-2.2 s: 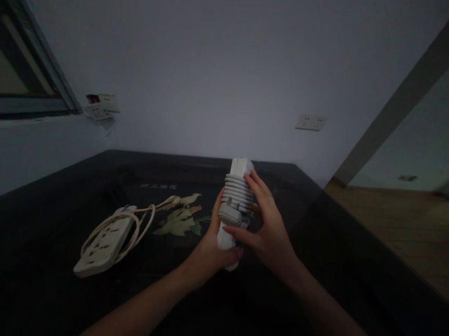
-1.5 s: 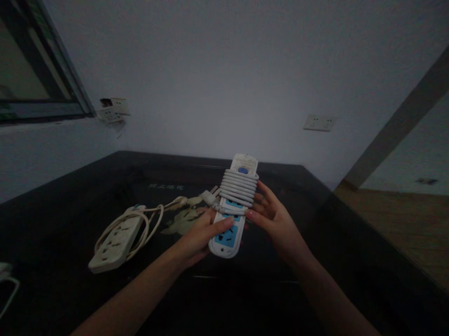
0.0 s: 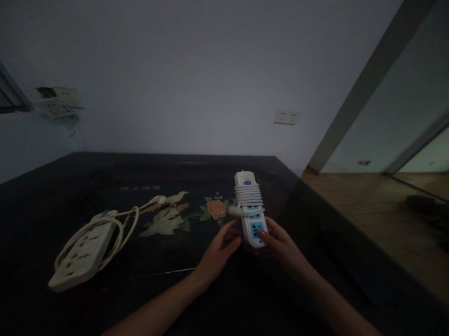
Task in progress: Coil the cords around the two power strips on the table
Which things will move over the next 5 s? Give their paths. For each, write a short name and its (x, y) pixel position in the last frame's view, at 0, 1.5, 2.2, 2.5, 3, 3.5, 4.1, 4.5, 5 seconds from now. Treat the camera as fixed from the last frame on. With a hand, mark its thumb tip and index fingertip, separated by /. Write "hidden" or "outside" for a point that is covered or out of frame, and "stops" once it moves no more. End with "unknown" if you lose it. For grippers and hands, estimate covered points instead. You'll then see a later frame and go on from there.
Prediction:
white power strip with blue sockets: (250, 207) (273, 216) stops
cream power strip with cream cord: (86, 250) (86, 250) (86, 250) (86, 250) (91, 246) (98, 245) (194, 260) (189, 263) (191, 265)
left hand: (240, 237)/(240, 224) (234, 247)/(244, 246) (239, 261)/(249, 259) (230, 249)/(243, 239) (112, 232)/(91, 215) (115, 233)/(110, 211) (204, 252)/(200, 220) (197, 249)/(193, 224) (200, 257)/(190, 223)
right hand: (258, 229)/(253, 219) (280, 228)/(281, 221) (286, 224)/(283, 222) (282, 229)/(281, 227) unknown

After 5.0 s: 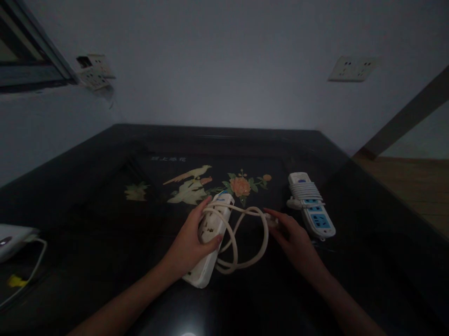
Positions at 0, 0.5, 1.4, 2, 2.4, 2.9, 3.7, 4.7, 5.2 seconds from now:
cream power strip with cream cord: (211, 238) (213, 236) (213, 239) (212, 236) (210, 232) (208, 232) (213, 227) (211, 250) (211, 231)
left hand: (220, 234)/(211, 198) (220, 230)/(219, 201) (257, 220)/(263, 213) (256, 211)/(255, 203) (160, 135)/(169, 141) (160, 165)/(161, 146) (151, 193)/(154, 179) (195, 253)/(202, 223) (193, 251)/(198, 233)
right hand: (270, 227)/(264, 211) (273, 227)/(268, 212) (270, 228)/(262, 211) (265, 234)/(258, 218) (267, 232)/(268, 239) (267, 231)/(265, 230) (243, 201)/(233, 198) (235, 240)/(213, 212) (237, 240)/(223, 195)

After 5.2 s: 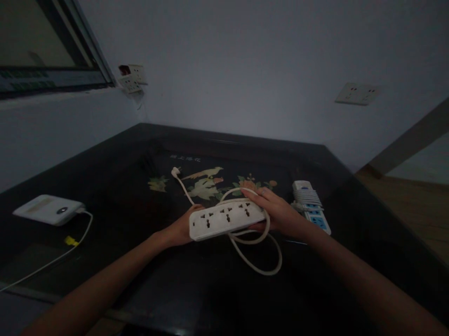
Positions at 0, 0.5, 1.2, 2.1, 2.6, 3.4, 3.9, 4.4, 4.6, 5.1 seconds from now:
cream power strip with cream cord: (227, 218) (242, 181) (270, 178) (263, 221) (265, 188) (260, 214) (268, 222) (265, 225) (263, 229) (252, 239)
left hand: (210, 234)/(215, 221) (213, 203)/(214, 205) (209, 208)/(214, 205) (180, 204)/(186, 205) (224, 206)/(231, 206) (211, 216)/(214, 207) (212, 234)/(217, 205) (195, 223)/(197, 221) (187, 212)/(187, 213) (177, 217)/(180, 216)
right hand: (249, 226)/(240, 190) (263, 198)/(265, 162) (283, 199)/(293, 170) (274, 242)/(278, 220) (275, 214)/(274, 196) (270, 232)/(271, 216) (278, 237)/(280, 223) (279, 242)/(282, 223) (276, 245)/(280, 226) (267, 255)/(271, 229)

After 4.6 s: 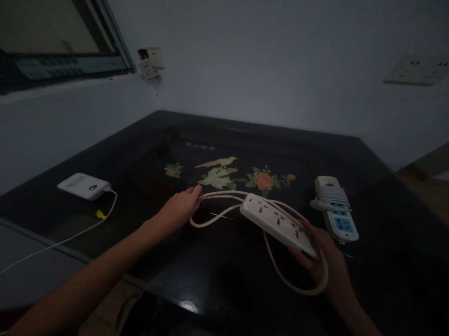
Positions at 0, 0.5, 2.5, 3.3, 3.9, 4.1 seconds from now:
cream power strip with cream cord: (279, 225) (266, 234) (269, 225) (273, 227) stops
left hand: (200, 199)/(200, 200) (191, 203)/(193, 203) unknown
right hand: (292, 243)/(298, 223) (281, 252)/(287, 226) (283, 242)/(290, 220) (287, 246)/(292, 221) (289, 246)/(288, 225) (290, 247)/(289, 226)

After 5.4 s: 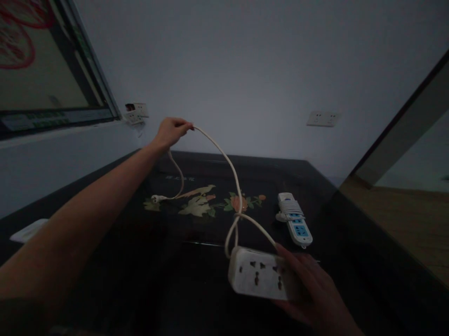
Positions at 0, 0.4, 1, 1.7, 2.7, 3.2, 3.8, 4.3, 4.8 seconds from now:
cream power strip with cream cord: (270, 277) (270, 271) (270, 263) (277, 173) (230, 200) (204, 185) (190, 171) (205, 185) (211, 186)

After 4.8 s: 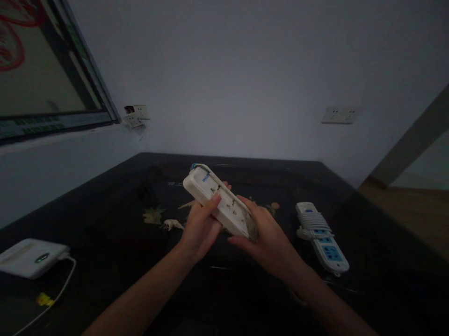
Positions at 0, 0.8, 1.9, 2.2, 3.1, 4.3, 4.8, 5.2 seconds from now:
cream power strip with cream cord: (221, 203) (258, 230) (241, 196) (242, 198) (257, 220) (257, 235) (290, 265) (280, 232)
left hand: (221, 193)/(219, 183) (233, 231)/(248, 215) (230, 208)/(232, 200) (229, 209)/(232, 201) (234, 235)/(241, 215) (260, 246)/(263, 216) (269, 298)/(281, 259) (265, 267)/(270, 219)
right hand: (231, 239)/(237, 199) (297, 229)/(268, 201) (285, 207)/(284, 207) (299, 200)/(299, 205) (320, 200)/(321, 199) (314, 199)/(314, 199) (306, 223)/(305, 219) (266, 213)/(267, 225)

